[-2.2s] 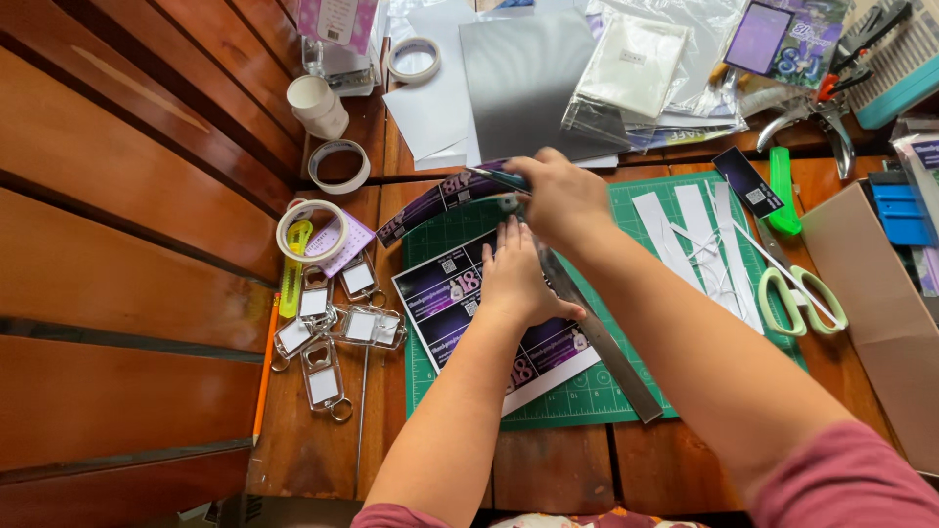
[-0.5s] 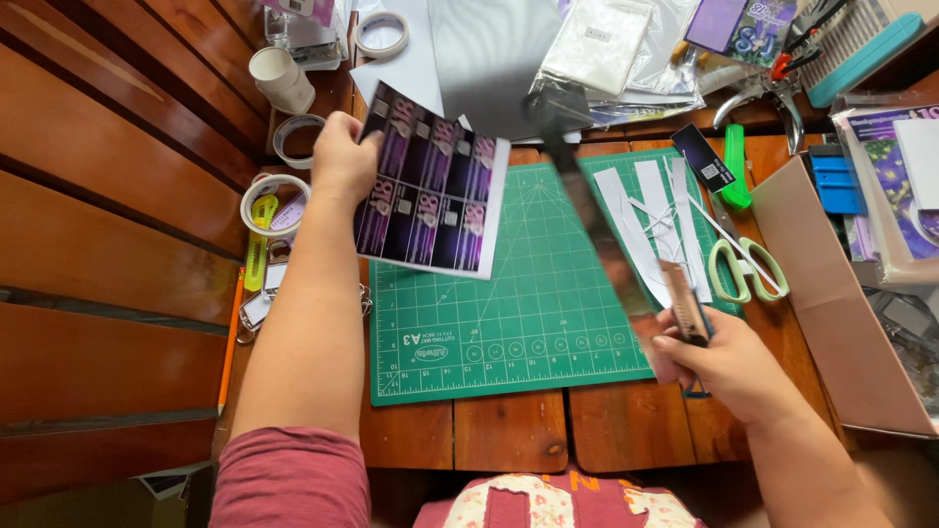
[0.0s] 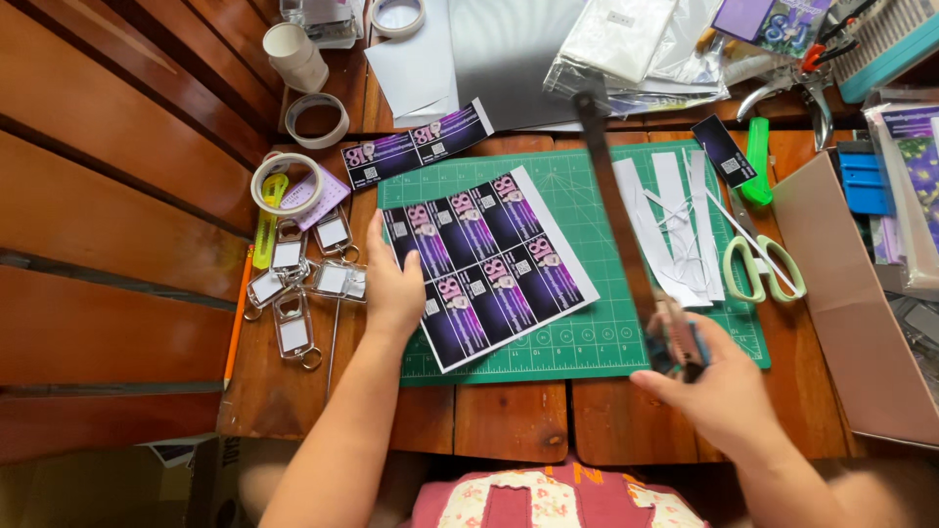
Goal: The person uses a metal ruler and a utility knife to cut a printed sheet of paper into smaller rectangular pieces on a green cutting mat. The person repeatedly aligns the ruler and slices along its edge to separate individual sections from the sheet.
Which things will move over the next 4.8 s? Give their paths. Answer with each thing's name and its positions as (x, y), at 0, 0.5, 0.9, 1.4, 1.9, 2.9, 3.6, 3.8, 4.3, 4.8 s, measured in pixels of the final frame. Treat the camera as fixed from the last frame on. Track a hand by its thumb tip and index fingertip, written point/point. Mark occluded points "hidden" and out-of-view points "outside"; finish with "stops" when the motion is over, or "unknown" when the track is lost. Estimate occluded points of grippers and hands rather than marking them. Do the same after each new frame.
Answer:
metal ruler: (624, 235) (549, 268) (550, 269) (555, 267) (555, 267) (551, 268) (555, 267) (554, 267) (553, 270) (559, 275)
blue and black utility knife: (679, 337) (601, 335) (594, 337) (594, 340) (592, 339) (587, 339) (587, 344) (588, 342) (588, 341) (618, 332)
left hand: (410, 253)/(375, 214) (442, 244)/(387, 203) (545, 245)/(527, 192) (559, 277)/(512, 186) (560, 273)/(512, 186) unknown
right hand: (635, 377)/(659, 326) (590, 371)/(601, 323) (591, 369)/(595, 326) (595, 368)/(595, 327) (594, 367)/(594, 326) (591, 368)/(591, 325) (596, 369)/(595, 329) (596, 368)/(595, 329) (596, 367)/(596, 328) (603, 351)/(602, 331)

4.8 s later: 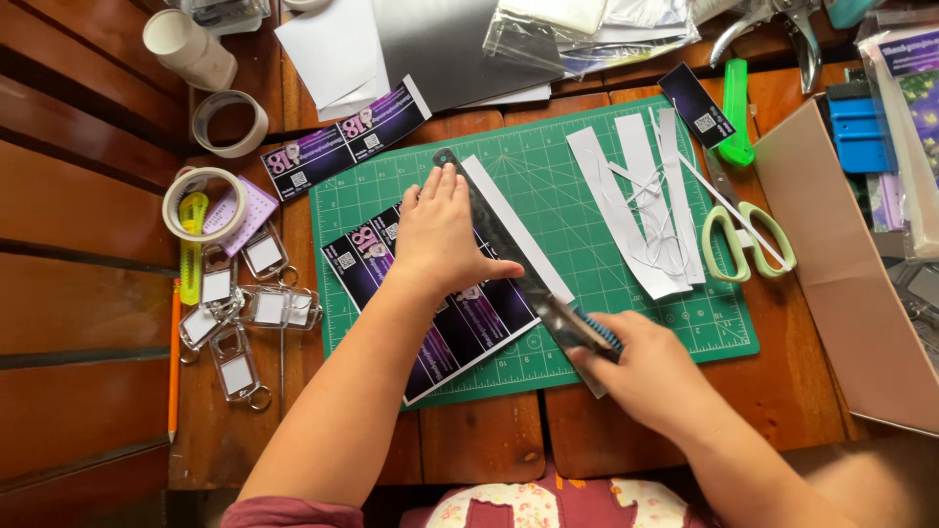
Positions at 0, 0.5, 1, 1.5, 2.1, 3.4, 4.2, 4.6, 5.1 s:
purple printed sheet: (443, 279) (443, 279) (443, 279) (443, 279) (443, 279) (443, 279) (434, 286) (450, 288) (433, 251)
metal ruler: (521, 271) (527, 277) (522, 276) (523, 275) (522, 273) (523, 274) (519, 261) (518, 258) (508, 244)
blue and black utility knife: (590, 329) (495, 179) (480, 183) (475, 183) (526, 254) (519, 227) (587, 328) (588, 318) (600, 311)
white paper strip: hidden hidden hidden hidden hidden (556, 194) (603, 213) stops
left hand: (523, 276)/(459, 173) (531, 288)/(457, 179) (522, 283)/(460, 180) (524, 284)/(462, 182) (529, 281)/(461, 182) (528, 283)/(462, 184) (467, 242)/(408, 176) (434, 219)/(408, 202) (365, 239)/(345, 214)
right hand: (574, 353)/(573, 328) (500, 204)/(501, 156) (484, 198)/(477, 166) (486, 199)/(472, 167) (540, 277)/(523, 235) (531, 235)/(525, 212) (567, 356)/(589, 308) (582, 357)/(597, 321) (577, 344)/(588, 301)

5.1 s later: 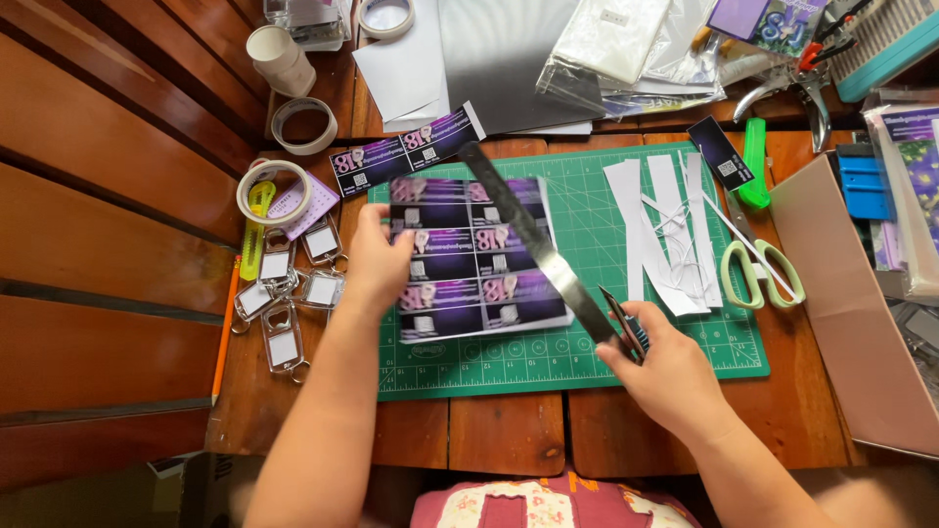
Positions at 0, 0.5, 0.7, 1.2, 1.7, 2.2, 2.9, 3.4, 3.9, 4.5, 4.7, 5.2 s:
metal ruler: (546, 257) (552, 269) (553, 269) (559, 273) (557, 271) (557, 273) (558, 274) (558, 273) (556, 274) (559, 274) (565, 284) (567, 284)
blue and black utility knife: (627, 324) (607, 338) (608, 338) (610, 339) (607, 341) (606, 342) (607, 347) (607, 349) (605, 349) (610, 342) (632, 315) (569, 199)
left hand: (418, 239)/(402, 215) (450, 251)/(400, 209) (553, 267)/(522, 192) (560, 275)/(506, 186) stops
right hand: (604, 352)/(615, 315) (588, 372)/(599, 329) (591, 372)/(599, 320) (600, 368)/(598, 317) (600, 370)/(597, 318) (598, 372)/(596, 319) (600, 371)/(597, 319) (603, 368)/(597, 319) (604, 368)/(598, 318) (604, 368)/(599, 318) (613, 330)/(628, 275) (572, 222)/(565, 184)

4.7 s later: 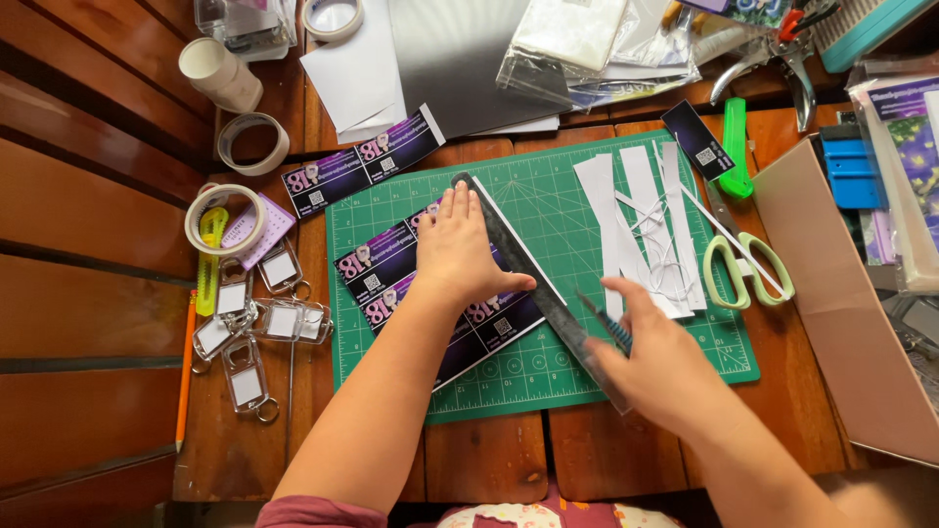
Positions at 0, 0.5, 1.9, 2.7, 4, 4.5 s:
blue and black utility knife: (610, 326) (535, 204) (515, 237) (591, 342) (656, 276) (598, 338)
left hand: (537, 288)/(470, 188) (538, 291)/(470, 194) (532, 281)/(473, 193) (538, 289)/(470, 188) (528, 280)/(463, 185) (467, 270)/(419, 207)
right hand: (590, 344)/(604, 281) (539, 230)/(531, 188) (529, 251)/(511, 222) (608, 368)/(589, 325) (648, 315)/(666, 270) (596, 380)/(616, 337)

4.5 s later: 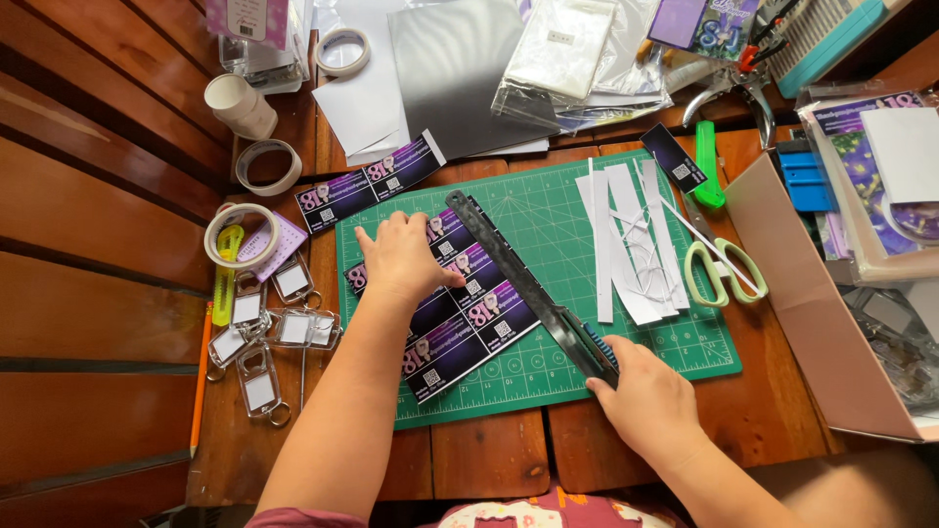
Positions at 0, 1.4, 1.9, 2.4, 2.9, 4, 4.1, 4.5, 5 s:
blue and black utility knife: (593, 342) (577, 343) (584, 339) (582, 339) (583, 341) (583, 342) (583, 343) (582, 360) (582, 362)
left hand: (469, 280)/(423, 223) (441, 289)/(404, 252) (517, 272)/(469, 205) (518, 283)/(462, 213) stops
right hand: (592, 382)/(610, 341) (568, 386)/(578, 341) (576, 377)/(581, 335) (577, 376)/(579, 337) (579, 377)/(578, 339) (579, 378)/(579, 341) (579, 378)/(580, 341) (580, 383)/(580, 349) (582, 382)/(579, 348)

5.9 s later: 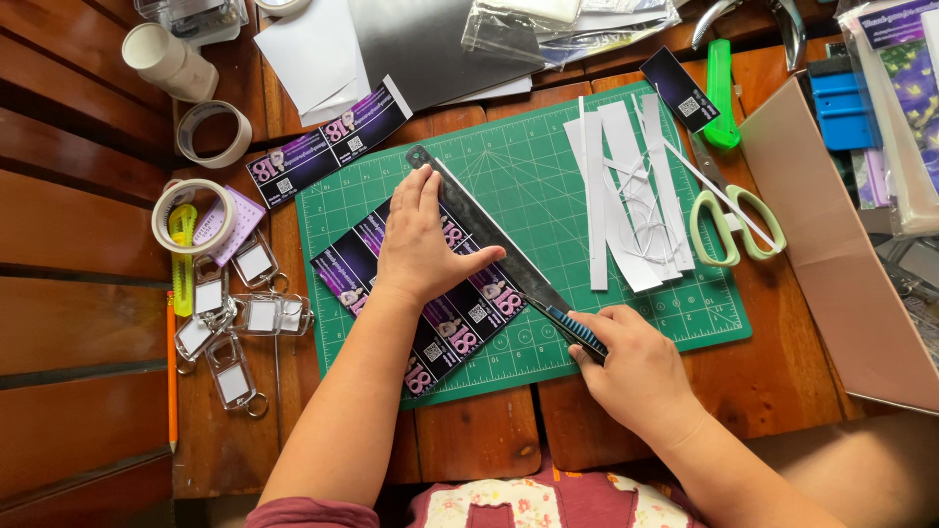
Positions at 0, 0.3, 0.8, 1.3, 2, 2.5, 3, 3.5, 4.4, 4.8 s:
blue and black utility knife: (574, 329) (575, 327) (576, 285) (459, 173) (455, 180) (498, 232) (560, 295) (604, 302) (619, 223) (633, 233)
very thin white paper sliver: hidden hidden hidden hidden hidden hidden (489, 219) (489, 219) (626, 185) (636, 178)
left hand: (502, 251)/(435, 173) (503, 252)/(434, 173) (518, 271)/(434, 176) (516, 273)/(435, 172) (506, 248)/(439, 174) (517, 269)/(434, 176) stops
right hand: (577, 351)/(573, 317) (577, 352)/(572, 317) (566, 317)/(572, 284) (470, 195)/(458, 157) (470, 195)/(449, 163) (526, 255)/(495, 216) (586, 325)/(556, 277) (618, 332)/(599, 279) (633, 252)/(620, 204) (640, 264)/(643, 216)

